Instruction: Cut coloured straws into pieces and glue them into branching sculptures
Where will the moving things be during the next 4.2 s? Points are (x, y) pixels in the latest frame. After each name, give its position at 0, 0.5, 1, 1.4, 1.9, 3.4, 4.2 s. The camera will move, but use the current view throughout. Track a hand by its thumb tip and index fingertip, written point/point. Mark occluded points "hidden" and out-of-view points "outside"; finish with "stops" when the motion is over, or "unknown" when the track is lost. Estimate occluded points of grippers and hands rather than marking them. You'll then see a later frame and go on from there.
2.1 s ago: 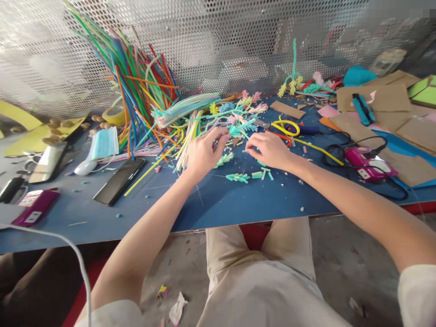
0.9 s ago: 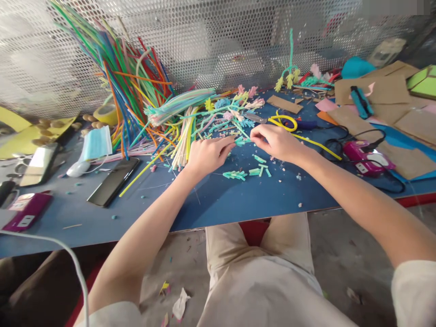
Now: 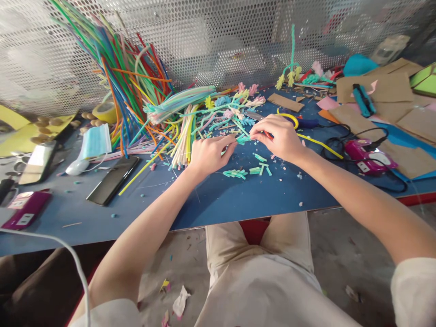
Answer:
right hand: (251, 138)/(252, 138) (248, 139)/(249, 141) (247, 141)/(248, 142) (251, 135)/(248, 140) (249, 139)/(251, 140) (254, 147)/(251, 134) (251, 139)/(250, 141)

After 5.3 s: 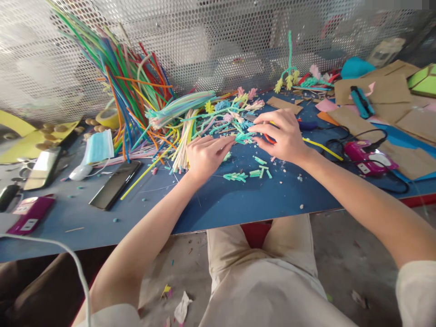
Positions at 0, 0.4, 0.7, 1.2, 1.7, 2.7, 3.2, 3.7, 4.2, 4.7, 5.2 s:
left hand: (232, 144)/(234, 139) (234, 144)/(235, 140) (234, 145)/(236, 139) (233, 145)/(236, 139) (233, 144)/(235, 138) (227, 141)/(228, 143) (220, 141)/(221, 150) (231, 143)/(233, 140) (233, 145)/(233, 143) (228, 140)/(229, 142) (227, 140)/(228, 141)
right hand: (257, 139)/(249, 132) (252, 141)/(251, 139) (251, 138)/(252, 139) (258, 135)/(258, 132) (257, 132)/(255, 133) (258, 133)/(256, 135) (256, 137)/(254, 139) (254, 140)/(251, 139) (256, 138)/(252, 138) (259, 144)/(259, 138) (261, 159)/(263, 159)

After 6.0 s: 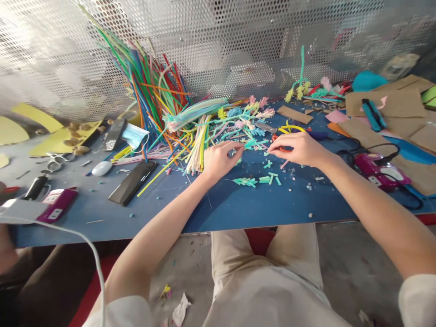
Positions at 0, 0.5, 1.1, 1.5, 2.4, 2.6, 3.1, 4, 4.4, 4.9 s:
right hand: (273, 153)/(269, 154) (268, 149)/(265, 151) (266, 148)/(267, 150) (266, 151)/(266, 153) (269, 144)/(269, 146) (269, 143)/(268, 146) (260, 150)/(260, 151) (260, 147)/(258, 149) (259, 148)/(258, 150) (280, 133)/(281, 138)

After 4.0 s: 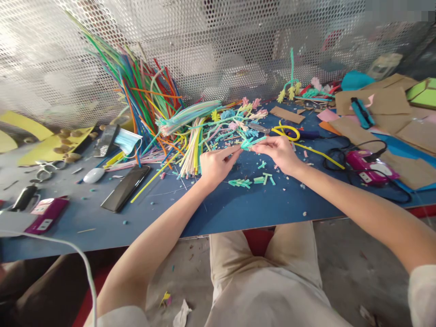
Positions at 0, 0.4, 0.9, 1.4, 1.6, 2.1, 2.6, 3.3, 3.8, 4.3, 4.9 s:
teal pipe-cleaner sprig: (248, 143) (247, 142) (244, 142) (245, 143) (243, 140) (236, 135) (232, 132) (232, 133) (234, 134) (239, 137) (246, 143)
scissors with yellow and red handles: (269, 132) (269, 132) (269, 132) (270, 132) (271, 126) (273, 126) (262, 137) (262, 138) (265, 141) (271, 132) (270, 135)
left hand: (239, 152)/(239, 148) (238, 151)/(238, 148) (235, 148)/(234, 147) (236, 149)/(235, 147) (234, 147)/(234, 146) (227, 142)/(230, 145) (226, 141)/(227, 142) (226, 141)/(228, 142) (226, 142)/(228, 143) (229, 144)/(229, 143) (237, 150)/(238, 145)
right hand: (253, 148)/(252, 150) (252, 149)/(251, 152) (272, 134)/(274, 139) (279, 141)/(278, 129) (279, 137)/(282, 128) (269, 140)/(279, 126) (261, 149)/(272, 135) (256, 152)/(274, 142) (258, 149)/(278, 147) (269, 140)/(280, 137) (253, 150)/(251, 152)

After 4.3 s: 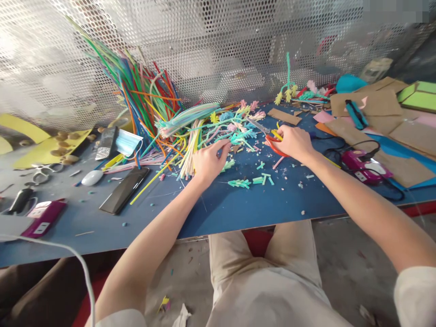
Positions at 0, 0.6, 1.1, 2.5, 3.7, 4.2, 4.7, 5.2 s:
teal pipe-cleaner sprig: (238, 138) (245, 144) (246, 144) (249, 146) (248, 146) (250, 149) stops
scissors with yellow and red handles: (269, 133) (259, 135) stops
left hand: (228, 145)/(228, 144) (236, 150)/(237, 146) (237, 151)/(238, 147) (240, 154)/(241, 150) (240, 152)/(241, 149) (243, 154)/(244, 151) (243, 154)/(244, 152) (241, 157)/(246, 152)
right hand: (267, 141)/(277, 138) (252, 151)/(250, 152) (251, 148)/(251, 151) (255, 148)/(258, 150) (256, 150)/(257, 143) (258, 147)/(258, 149) (257, 148)/(257, 150) (258, 149)/(259, 153)

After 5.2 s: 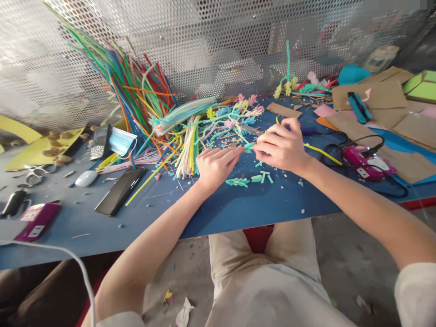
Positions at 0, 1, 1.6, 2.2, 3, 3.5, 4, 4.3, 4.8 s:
left hand: (238, 155)/(244, 150) (236, 149)/(233, 142) (237, 149)/(237, 146) stops

